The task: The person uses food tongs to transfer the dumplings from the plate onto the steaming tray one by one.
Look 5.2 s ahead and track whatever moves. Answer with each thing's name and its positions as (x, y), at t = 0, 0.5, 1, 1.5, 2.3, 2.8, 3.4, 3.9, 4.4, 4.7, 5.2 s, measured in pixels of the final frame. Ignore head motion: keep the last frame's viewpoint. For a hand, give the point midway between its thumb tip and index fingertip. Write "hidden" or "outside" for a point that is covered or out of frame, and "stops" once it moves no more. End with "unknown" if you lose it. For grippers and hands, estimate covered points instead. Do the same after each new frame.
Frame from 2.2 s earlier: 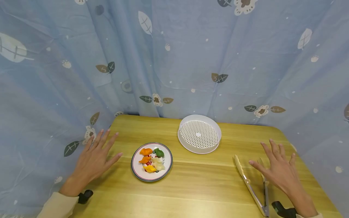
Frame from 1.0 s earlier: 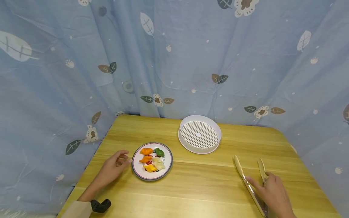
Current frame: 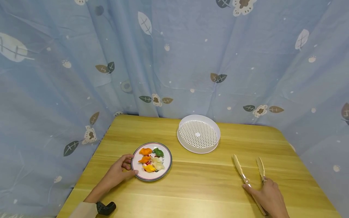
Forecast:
metal food tongs with cream tips: (254, 181) (254, 174) (243, 166) (231, 162) (208, 165) (192, 171) (183, 172) (179, 171) (179, 170) (180, 167) (188, 156)
cream-colored dumpling: (159, 166) (159, 166) (159, 166) (159, 166) (159, 166) (159, 166) (159, 166) (159, 166) (159, 165) (158, 162) (166, 147)
right hand: (253, 183) (255, 174) (241, 171) (231, 172) (210, 172) (195, 175) (187, 178) (185, 177) (184, 177) (187, 171) (195, 161)

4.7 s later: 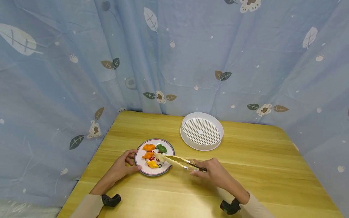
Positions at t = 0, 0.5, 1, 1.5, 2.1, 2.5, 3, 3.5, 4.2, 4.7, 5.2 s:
metal food tongs with cream tips: (183, 163) (191, 153) (205, 140) (214, 132) (217, 129) (217, 129) (218, 130) (215, 132) (199, 142) (188, 151) (181, 155)
cream-colored dumpling: (161, 158) (169, 143) (185, 129) (198, 122) (204, 121) (205, 122) stops
right hand: (189, 168) (198, 158) (211, 147) (219, 139) (222, 134) (221, 137) (222, 133) (219, 137) (203, 147) (193, 159) (187, 163)

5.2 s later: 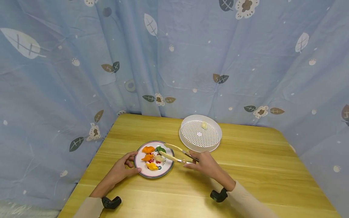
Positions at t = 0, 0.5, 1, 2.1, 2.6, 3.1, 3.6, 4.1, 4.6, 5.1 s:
metal food tongs with cream tips: (181, 156) (178, 156) (179, 157) (189, 145) (199, 137) (206, 134) (208, 131) stops
green dumpling: (161, 150) (161, 150) (161, 150) (174, 136) (184, 127) (194, 125) (198, 123) (199, 125) stops
right hand: (187, 164) (182, 164) (182, 163) (193, 153) (202, 143) (209, 139) (211, 139) (213, 141) (212, 139) (214, 138)

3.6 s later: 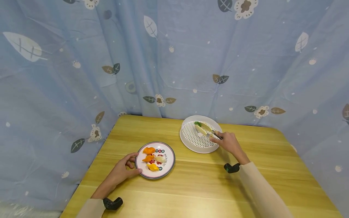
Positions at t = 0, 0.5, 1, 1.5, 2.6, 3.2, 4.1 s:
metal food tongs with cream tips: (209, 131) (209, 133) (210, 133) (211, 133) (188, 153) (179, 162) (175, 162)
right hand: (212, 139) (214, 142) (213, 140) (215, 138) (194, 158) (186, 168) (183, 167)

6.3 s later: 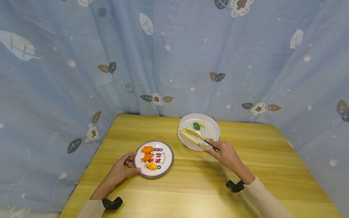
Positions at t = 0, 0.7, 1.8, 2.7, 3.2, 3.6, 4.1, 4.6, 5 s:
metal food tongs with cream tips: (200, 140) (205, 138) (205, 135) (204, 134) (203, 135) (196, 139) (186, 151) (177, 161) (173, 168)
cream-colored dumpling: (183, 131) (190, 129) (193, 129) stops
right hand: (204, 145) (209, 143) (209, 143) (208, 139) (206, 139) (199, 143) (191, 159) (182, 167) (178, 173)

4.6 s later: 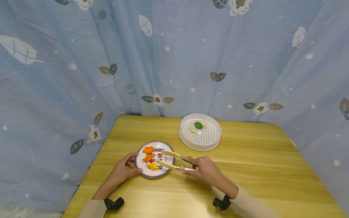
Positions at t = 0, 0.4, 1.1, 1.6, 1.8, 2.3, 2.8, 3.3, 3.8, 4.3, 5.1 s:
metal food tongs with cream tips: (178, 162) (174, 169) (171, 169) (172, 166) (174, 164) (182, 154) (193, 143) (203, 137) (204, 137) (200, 137) (197, 135)
yellow dumpling: (153, 167) (153, 167) (153, 165) (155, 161) (157, 159) (165, 147) (177, 136) (189, 129) (191, 130) (190, 131) (189, 133)
right hand: (182, 167) (179, 174) (176, 174) (177, 170) (179, 167) (188, 162) (198, 149) (208, 142) (208, 141) (204, 142) (201, 140)

